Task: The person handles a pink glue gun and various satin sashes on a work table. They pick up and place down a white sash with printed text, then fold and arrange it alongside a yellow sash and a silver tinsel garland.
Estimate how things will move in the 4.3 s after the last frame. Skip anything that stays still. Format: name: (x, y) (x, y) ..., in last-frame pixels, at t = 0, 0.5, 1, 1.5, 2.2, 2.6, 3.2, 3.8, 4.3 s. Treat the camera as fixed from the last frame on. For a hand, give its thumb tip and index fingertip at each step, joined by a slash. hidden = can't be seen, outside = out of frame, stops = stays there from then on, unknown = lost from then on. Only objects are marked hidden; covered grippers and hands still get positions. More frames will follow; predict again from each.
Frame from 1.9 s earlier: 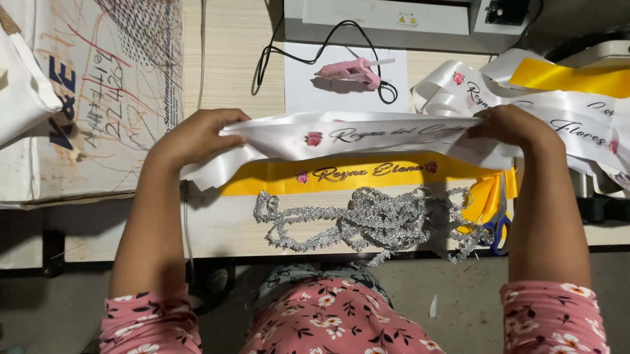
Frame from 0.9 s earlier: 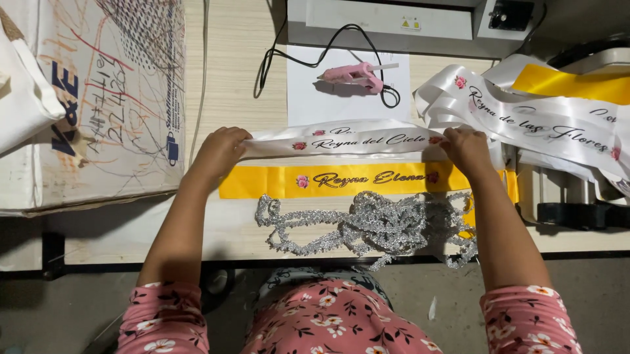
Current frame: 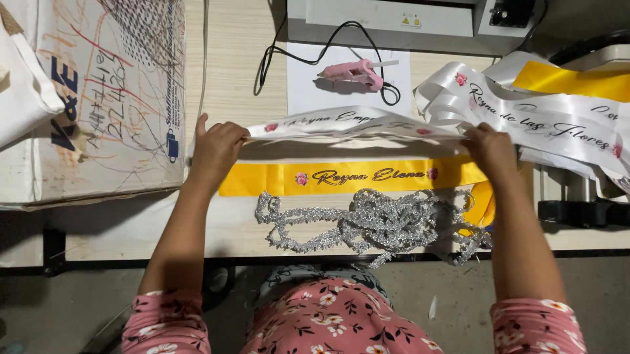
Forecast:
white satin sash printed 'Reyna del Cielo': (352, 136) (380, 129) (357, 149) (350, 143) (346, 144) (347, 144) (349, 144) (347, 142) (357, 122)
left hand: (244, 141)/(246, 137) (238, 136)/(242, 127) (240, 152)/(239, 141) (237, 144)/(240, 140) (233, 144)/(233, 139) (232, 143)/(232, 136) (238, 144)/(237, 136) (237, 145)/(235, 136) (240, 130)/(242, 127)
right hand: (463, 140)/(467, 137) (538, 110)/(523, 113) (447, 148)/(454, 142) (441, 142)/(446, 137) (439, 144)/(444, 136) (445, 141)/(446, 138) (451, 136)/(450, 135) (441, 142)/(444, 133) (458, 140)/(464, 140)

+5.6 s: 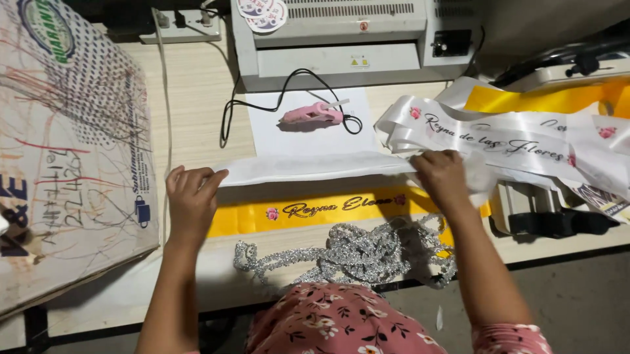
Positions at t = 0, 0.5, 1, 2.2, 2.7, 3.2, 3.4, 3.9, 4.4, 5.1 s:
white satin sash printed 'Reyna del Cielo': (330, 169) (322, 157) (319, 175) (343, 172) stops
left hand: (215, 183)/(225, 173) (225, 183)/(230, 174) (211, 186)/(219, 181) (235, 186)/(237, 181) (236, 185)/(238, 180) (235, 183)/(238, 179) (235, 184)/(238, 178) (236, 185)/(238, 178) (235, 182)/(237, 175) (232, 205)/(237, 193)
right hand: (413, 172)/(410, 163) (400, 170)/(397, 164) (405, 166)/(407, 165) (318, 126)/(319, 99) (316, 126)/(313, 113) (315, 126)/(315, 114) (315, 126)/(315, 113) (315, 127)/(316, 112) (342, 146)/(348, 120) (299, 187)/(295, 174)

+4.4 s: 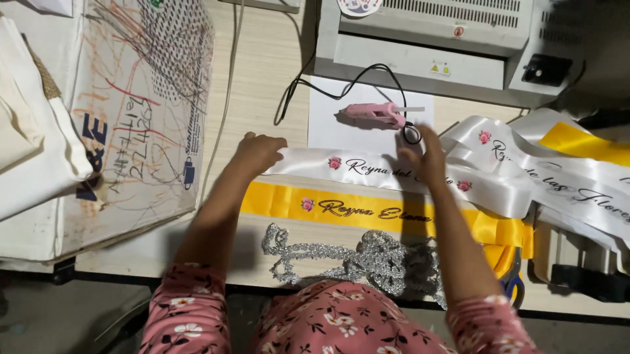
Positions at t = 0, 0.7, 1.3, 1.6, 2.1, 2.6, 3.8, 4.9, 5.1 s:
white satin sash printed 'Reyna del Cielo': (386, 172) (393, 178) (395, 184) (393, 184) (392, 179) (395, 181) (391, 183) (393, 189) (394, 191)
left hand: (280, 159)/(283, 152) (271, 182)/(280, 171) (292, 162)/(292, 145) (292, 159)/(291, 150) (291, 188)/(292, 178) (300, 164)/(300, 145) (307, 163)/(307, 144) (300, 162)/(300, 160) (298, 189)/(307, 184)
right hand: (397, 151)/(413, 127) (344, 182)/(344, 168) (346, 177)/(342, 170) (345, 174)/(342, 167) (346, 182)/(345, 173) (347, 189)/(342, 177) (348, 193)/(341, 179) (346, 190)/(339, 178) (346, 188)/(341, 178)

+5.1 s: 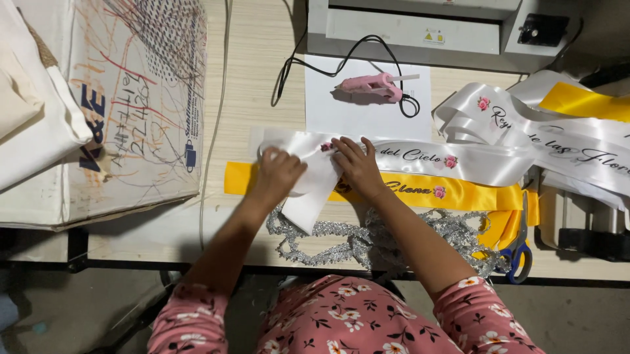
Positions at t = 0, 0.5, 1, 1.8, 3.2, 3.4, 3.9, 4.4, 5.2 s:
white satin sash printed 'Reyna de las Flores': (557, 148) (557, 148) (557, 148) (557, 148) (575, 183) (575, 180) (607, 160) outside (409, 180)
left hand: (295, 168)/(303, 163) (299, 142)/(294, 126) (312, 191)/(307, 187) (311, 147)/(310, 144) (576, 145)/(575, 139) (563, 141)/(559, 139) outside (614, 51)/(598, 47) (294, 157)/(287, 142)
right hand: (342, 165)/(335, 154) (345, 167)/(335, 148) (342, 167)/(334, 154) (340, 147)/(336, 130) (553, 151)/(577, 131) (562, 159)/(613, 147) (588, 162)/(609, 159) outside (586, 182)/(597, 173)

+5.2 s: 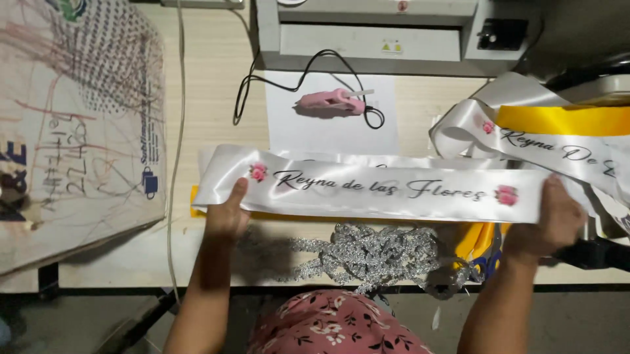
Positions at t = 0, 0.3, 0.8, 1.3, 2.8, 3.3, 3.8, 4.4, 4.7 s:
white satin sash printed 'Reyna de las Flores': (379, 188) (370, 182) (330, 175) (342, 178) (362, 186) (363, 185) (360, 188) (367, 190) (370, 194)
left hand: (241, 178)/(239, 162) (231, 170)/(229, 153) (239, 176)/(233, 163) (246, 178)/(240, 174) (254, 172)/(255, 163) (255, 169)/(255, 161) (252, 167)/(253, 160) (257, 159)/(264, 158) (264, 172)/(255, 147)
right hand: (541, 188)/(551, 178) (554, 185)/(560, 175) (439, 208)/(452, 178) (301, 173)/(298, 160) (268, 164)/(266, 154) (276, 154)/(276, 151) (274, 163)/(272, 154) (278, 157)/(275, 146) (291, 142)/(290, 127)

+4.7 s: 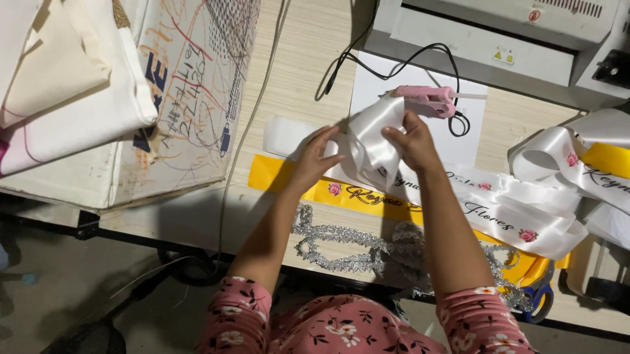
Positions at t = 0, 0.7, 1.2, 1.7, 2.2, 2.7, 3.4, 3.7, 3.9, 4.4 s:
white satin sash printed 'Reyna de las Flores': (455, 205) (429, 209) (409, 213) (524, 227) (498, 212) outside outside outside outside outside
left hand: (341, 154)/(337, 127) (329, 147)/(324, 124) (386, 135)/(400, 104) outside unknown
right hand: (383, 132)/(384, 117) (331, 150)/(341, 133) (385, 198)/(383, 187) (437, 219)/(425, 177) (493, 241)/(494, 191) (604, 294)/(599, 284) outside outside (521, 185)/(529, 174) (446, 185)/(453, 168)

